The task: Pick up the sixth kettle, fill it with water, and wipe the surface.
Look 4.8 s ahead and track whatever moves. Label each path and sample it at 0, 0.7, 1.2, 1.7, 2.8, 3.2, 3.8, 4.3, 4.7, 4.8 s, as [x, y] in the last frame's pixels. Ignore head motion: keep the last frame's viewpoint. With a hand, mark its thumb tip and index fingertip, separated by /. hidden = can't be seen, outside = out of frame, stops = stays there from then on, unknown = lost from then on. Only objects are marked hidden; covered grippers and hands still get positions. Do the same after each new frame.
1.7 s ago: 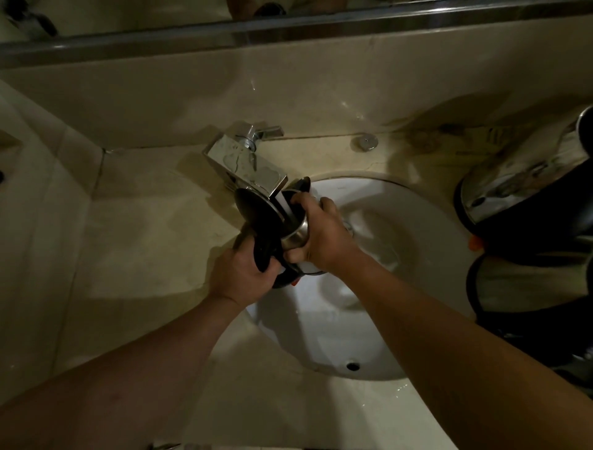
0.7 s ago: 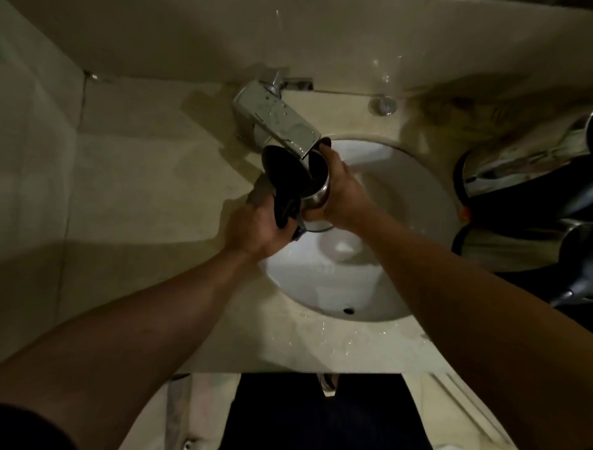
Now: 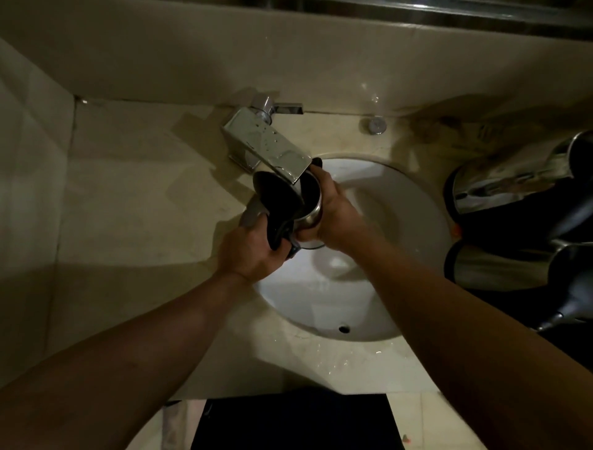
steel kettle with black lid and handle: [293, 211] [296, 212] [296, 212] [295, 213] [312, 232] [323, 232] [349, 271] [409, 375] outside outside
green cleaning cloth: hidden hidden hidden hidden hidden [486, 360] [499, 363] outside outside outside
left hand: [286, 238]/[268, 219] [285, 238]/[269, 226] [285, 237]/[268, 228] [284, 245]/[265, 240] [283, 246]/[273, 243] [302, 266]/[301, 268] [347, 283]/[341, 285] [428, 337]/[406, 394] outside outside
right hand: [291, 239]/[310, 166] [292, 240]/[314, 171] [292, 241]/[315, 171] [294, 245]/[316, 173] [306, 132]/[293, 122] [316, 284]/[321, 237] [440, 361]/[440, 335] outside outside outside/[532, 241]

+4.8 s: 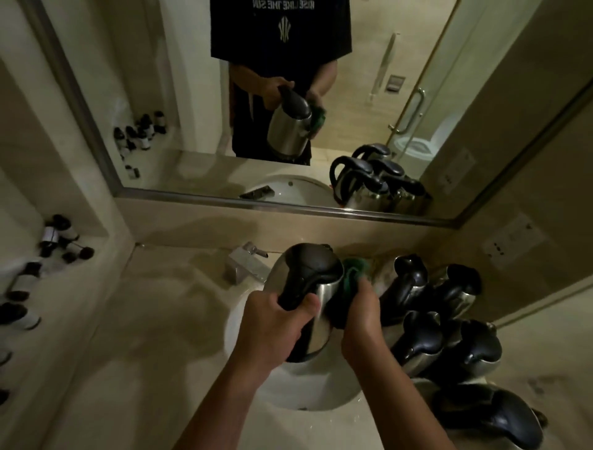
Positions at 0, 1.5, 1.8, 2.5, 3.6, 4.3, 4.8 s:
steel kettle with black lid and handle: [304, 297] [283, 270] [285, 269] [281, 249] [274, 249] [302, 265] [297, 275]
green cleaning cloth: [348, 288] [324, 223] [316, 250] [294, 320] [278, 237] [267, 193] [258, 215]
left hand: [314, 296]/[301, 320] [278, 282]/[257, 303] [266, 279]/[249, 309] [285, 276]/[270, 296] [280, 273]/[262, 300] [254, 276]/[228, 295] [249, 290]/[226, 307]
right hand: [356, 276]/[336, 274] [318, 233]/[300, 237] unknown

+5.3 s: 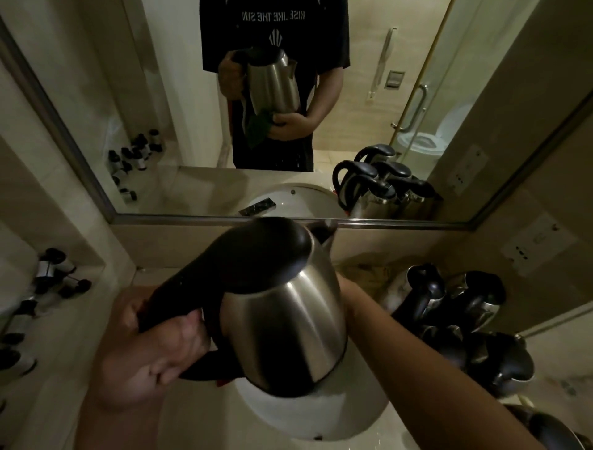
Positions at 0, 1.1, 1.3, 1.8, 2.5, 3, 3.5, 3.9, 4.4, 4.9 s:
steel kettle with black lid and handle: [276, 306] [244, 311] [229, 305] [246, 310] [264, 334] [289, 312] [393, 382] outside outside outside
green cleaning cloth: hidden [270, 225] [270, 280] [307, 252] [239, 254] [331, 324] [415, 387] outside outside outside
left hand: [200, 319]/[178, 359] [224, 318]/[238, 336] [189, 324]/[225, 335] [196, 322]/[237, 336] [220, 321]/[254, 346] [205, 312]/[255, 331] [382, 426]/[362, 421] outside outside outside
right hand: [305, 272]/[300, 279] [275, 227]/[261, 253] [247, 322]/[238, 299] [303, 262]/[292, 279] [240, 250]/[254, 267] [300, 271]/[294, 262] [405, 385]/[396, 362] outside/[491, 428] outside outside

